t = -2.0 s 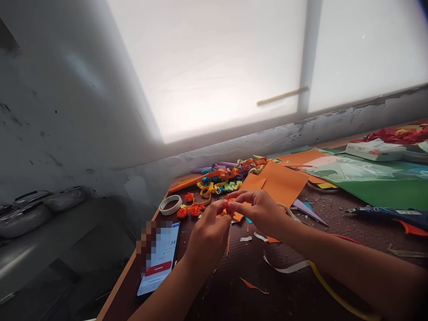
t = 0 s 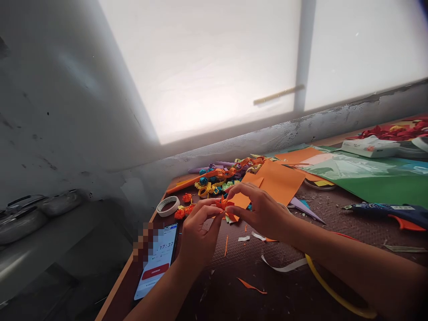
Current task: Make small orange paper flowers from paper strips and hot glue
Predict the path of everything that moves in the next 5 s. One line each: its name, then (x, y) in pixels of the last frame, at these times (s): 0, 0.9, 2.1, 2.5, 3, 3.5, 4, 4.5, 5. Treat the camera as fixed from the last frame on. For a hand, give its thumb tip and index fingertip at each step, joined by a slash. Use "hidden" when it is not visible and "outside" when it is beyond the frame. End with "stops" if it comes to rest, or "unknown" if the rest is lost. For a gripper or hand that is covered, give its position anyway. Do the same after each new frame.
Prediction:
small orange paper flower: (224, 205) (222, 206) (226, 210) (226, 214) (220, 213) (222, 216) (225, 215) (222, 212) (225, 218)
left hand: (222, 212)/(225, 215) (216, 208)/(212, 209) (231, 220)/(222, 209) (230, 221)/(223, 211) (225, 218)/(219, 202) (225, 219)/(222, 211) (227, 218)/(224, 211) (221, 217)/(221, 209) (227, 218)/(229, 211)
right hand: (227, 209)/(230, 205) (228, 226)/(222, 196) (232, 204)/(229, 194) (230, 212)/(233, 209) (229, 218)/(230, 211) (230, 219)/(232, 216) (229, 212)/(231, 214) (227, 209)/(230, 211) (231, 216)/(229, 217)

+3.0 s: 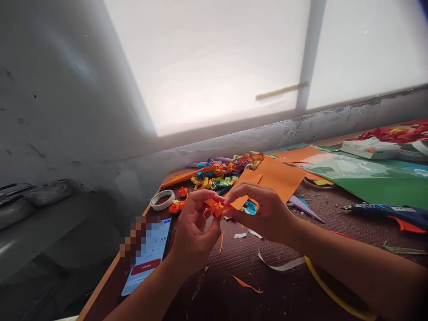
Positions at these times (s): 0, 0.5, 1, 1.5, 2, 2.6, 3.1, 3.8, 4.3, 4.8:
small orange paper flower: (217, 209) (218, 211) (222, 211) (219, 207) (222, 213) (226, 216) (225, 218) (225, 215) (217, 210) (222, 212)
left hand: (221, 213)/(216, 197) (222, 215)/(219, 206) (223, 214)/(221, 206) (218, 212)/(218, 204) (224, 213)/(227, 206) (234, 213)/(223, 212) (236, 218)/(225, 215) (232, 216)/(222, 212) (228, 209)/(218, 209) (232, 220)/(231, 211)
right hand: (227, 214)/(228, 207) (227, 215)/(229, 212) (226, 208)/(228, 209) (225, 204)/(227, 206) (228, 212)/(227, 213) (227, 212)/(226, 215) (227, 215)/(227, 218) (229, 213)/(226, 217) (227, 213)/(217, 207) (228, 212)/(225, 214)

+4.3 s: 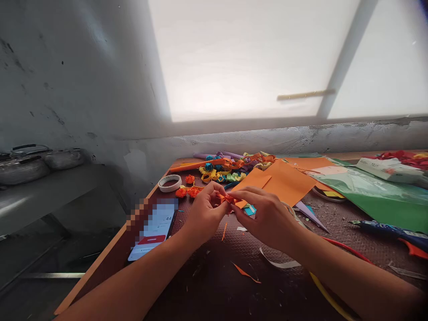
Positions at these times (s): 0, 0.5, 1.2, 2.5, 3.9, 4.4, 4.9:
small orange paper flower: (226, 199) (230, 203) (231, 201) (230, 201) (229, 201) (234, 201) (232, 209)
left hand: (237, 200)/(227, 199) (239, 212)/(238, 203) (242, 210)/(236, 201) (242, 209)/(240, 194) (237, 202)/(237, 195) (239, 203)/(239, 194) (241, 212)/(243, 205)
right hand: (235, 203)/(226, 197) (236, 203)/(233, 204) (236, 205)/(230, 201) (240, 205)/(233, 203) (238, 202)/(229, 196) (243, 200)/(241, 197) (242, 211)/(248, 212)

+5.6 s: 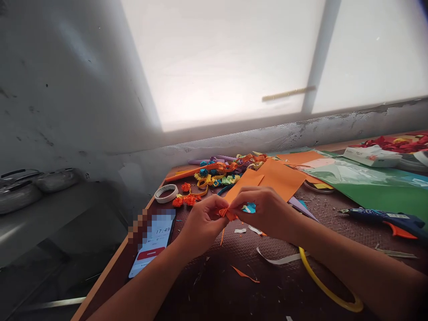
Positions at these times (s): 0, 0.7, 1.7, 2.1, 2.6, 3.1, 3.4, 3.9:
small orange paper flower: (227, 214) (225, 213) (222, 204) (227, 206) (225, 209) (225, 207) (224, 204) (222, 208)
left hand: (238, 217)/(233, 214) (238, 215)/(232, 216) (232, 203)/(221, 198) (235, 208)/(228, 204) (228, 211)/(230, 206) (231, 209)/(227, 210) (229, 204)/(223, 204) (233, 207)/(224, 207)
right hand: (235, 210)/(231, 214) (233, 211)/(235, 216) (231, 210)/(220, 200) (231, 207)/(227, 208) (231, 207)/(227, 210) (234, 208)/(236, 216) (229, 208)/(220, 201) (231, 207)/(228, 211)

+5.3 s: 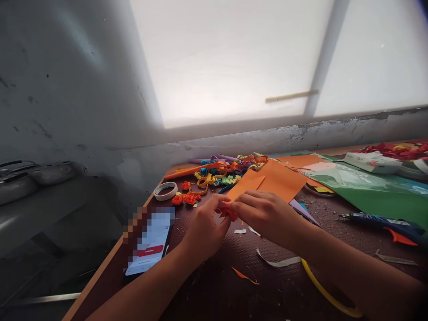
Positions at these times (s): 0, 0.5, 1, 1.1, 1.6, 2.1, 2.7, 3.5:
left hand: (232, 215)/(233, 206) (233, 209)/(229, 208) (232, 206)/(233, 198) (230, 203)/(230, 197) (230, 208)/(234, 196) (230, 207)/(234, 197) (233, 208)/(235, 204) (241, 214)/(240, 212)
right hand: (238, 210)/(235, 214) (231, 209)/(228, 212) (232, 208)/(228, 206) (237, 202)/(234, 196) (233, 208)/(233, 204) (234, 207)/(236, 203) (232, 206)/(233, 205) (236, 210)/(236, 211)

